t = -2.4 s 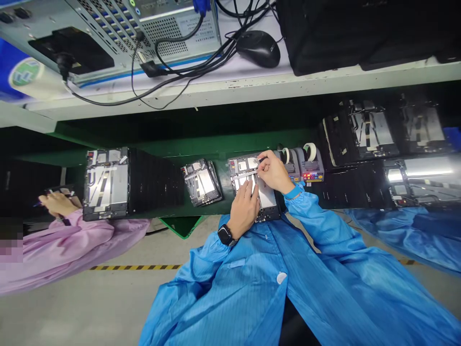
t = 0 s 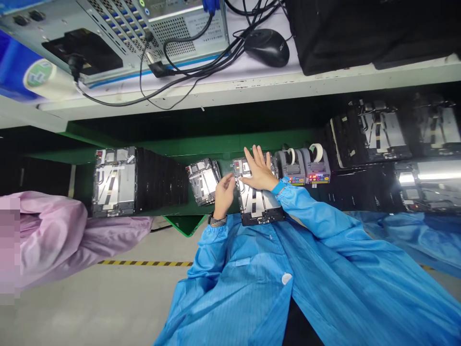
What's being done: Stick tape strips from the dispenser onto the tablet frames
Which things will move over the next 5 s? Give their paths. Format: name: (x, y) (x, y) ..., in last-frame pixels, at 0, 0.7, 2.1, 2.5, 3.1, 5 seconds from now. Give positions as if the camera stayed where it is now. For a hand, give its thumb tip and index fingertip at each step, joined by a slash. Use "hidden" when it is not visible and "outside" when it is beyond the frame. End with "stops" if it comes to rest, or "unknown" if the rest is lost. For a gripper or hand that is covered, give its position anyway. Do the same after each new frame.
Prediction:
tablet frame with silver battery: (258, 191) (258, 191) (258, 191) (258, 189) (219, 185) hidden
left hand: (234, 178)/(231, 173) (240, 177)/(235, 175) (240, 177)/(238, 172) (238, 185)/(236, 181) (198, 187)/(198, 181) unknown
right hand: (242, 178)/(244, 147) (252, 174)/(261, 141) unknown

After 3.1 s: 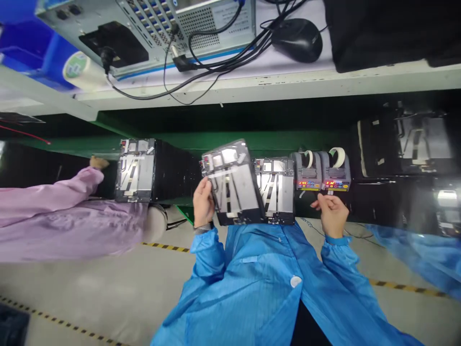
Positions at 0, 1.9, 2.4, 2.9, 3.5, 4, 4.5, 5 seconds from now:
tablet frame with silver battery: (232, 184) hidden (215, 176) stops
long white tape strip: hidden hidden hidden hidden (302, 195) (311, 200) (257, 176) (258, 174)
right hand: (318, 196)/(320, 199) (276, 240)/(277, 245) (188, 227)/(187, 223) (210, 249)/(212, 247) (305, 195)/(307, 194) (312, 196)/(309, 202) (256, 180)/(266, 179) (260, 180)/(266, 179)

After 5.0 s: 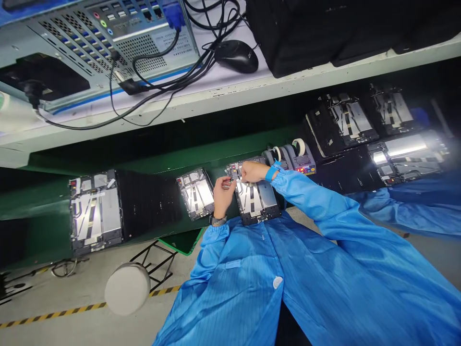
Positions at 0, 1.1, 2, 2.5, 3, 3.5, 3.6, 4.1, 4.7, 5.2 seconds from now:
long white tape strip: (237, 179) (246, 177) (248, 176) hidden hidden hidden hidden hidden hidden hidden
short white tape strip: hidden hidden hidden hidden (303, 179) (308, 179) (310, 181) (302, 147) (265, 139) (254, 143)
short white tape strip: hidden hidden hidden hidden hidden (301, 179) (302, 181) (290, 165) (266, 163) (253, 163)
left hand: (235, 180)/(231, 178) (235, 182)/(231, 178) (259, 183)/(239, 166) (235, 181)/(224, 172) (232, 181)/(228, 173) (234, 178)/(220, 167) (244, 175)/(229, 160) (260, 170)/(253, 155) stops
right hand: (241, 184)/(246, 181) (256, 180)/(263, 181) (257, 180)/(261, 179) (284, 169)/(290, 175) (304, 177)/(305, 181) (302, 177)/(309, 182) (302, 178)/(309, 182) (283, 167)/(298, 152) (269, 162)/(265, 144) (265, 166)/(255, 148)

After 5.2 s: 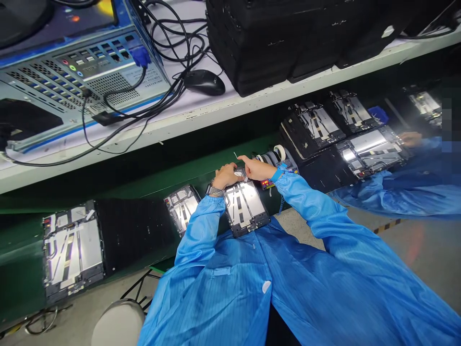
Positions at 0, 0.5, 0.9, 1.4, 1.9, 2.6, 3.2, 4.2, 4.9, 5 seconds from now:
short white tape strip: (236, 155) (238, 154) (238, 155) (236, 153) (259, 152) (214, 176) (206, 175) (220, 193) stops
left hand: (244, 177)/(238, 168) (244, 178)/(238, 168) (245, 178)/(238, 168) (246, 178)/(238, 168) (249, 179)/(238, 169) (211, 189)/(208, 180) (221, 189)/(214, 182) (222, 188)/(213, 176) (222, 188)/(220, 180) (222, 188)/(221, 181)
right hand: (250, 175)/(237, 159) (247, 176)/(239, 158) (247, 177)/(239, 160) (247, 179)/(239, 158) (252, 166)/(258, 155) (228, 186)/(217, 179) (225, 183)/(211, 177) (229, 195)/(223, 189) (231, 193)/(224, 189) (231, 192)/(224, 189)

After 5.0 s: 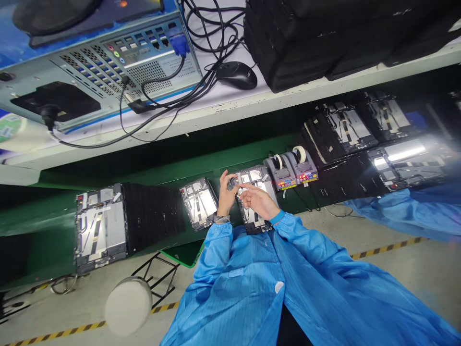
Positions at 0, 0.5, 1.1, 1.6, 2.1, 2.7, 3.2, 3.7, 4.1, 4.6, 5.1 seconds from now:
tablet frame with silver battery: (256, 200) (256, 200) (256, 200) (256, 200) (196, 206) stops
short white tape strip: hidden hidden hidden hidden (307, 186) (306, 185) (311, 185) (318, 189) (283, 149) (260, 146) (260, 143)
short white tape strip: hidden hidden hidden hidden hidden hidden hidden (306, 189) (279, 157) (253, 172) (253, 170)
left hand: (238, 185)/(238, 178) (238, 186)/(240, 181) (239, 184)/(240, 180) (242, 202)/(235, 191) (181, 210)/(177, 205) (185, 210)/(180, 205) (189, 201)/(185, 196) (266, 178)/(255, 164) (259, 172)/(254, 161) (259, 174)/(254, 165) (258, 175)/(254, 166)
right hand: (249, 189)/(241, 186) (249, 191)/(240, 195) (251, 190)/(241, 186) (274, 206)/(273, 194) (269, 190)/(265, 189) (309, 189)/(308, 189) (308, 186)/(310, 187) (308, 189)/(315, 189) (272, 168)/(283, 152) (260, 173)/(260, 148) (261, 172)/(261, 146)

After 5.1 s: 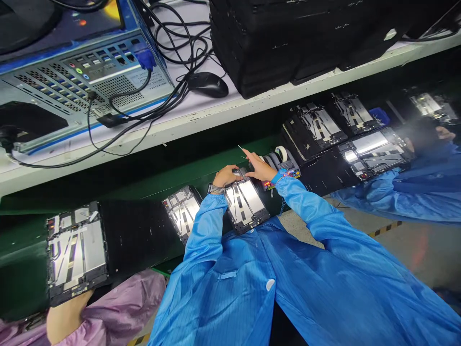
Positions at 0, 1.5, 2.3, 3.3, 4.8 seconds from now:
short white tape strip: (241, 147) (229, 160) (256, 155) (204, 179) (222, 194)
left hand: (244, 178)/(239, 170) (243, 179)/(241, 171) (247, 180)/(239, 170) (222, 191)/(216, 184) (222, 191)/(222, 185)
right hand: (246, 175)/(243, 149) (245, 179)/(232, 161) (255, 166)/(258, 159) (225, 185)/(210, 178) (232, 192)/(224, 191)

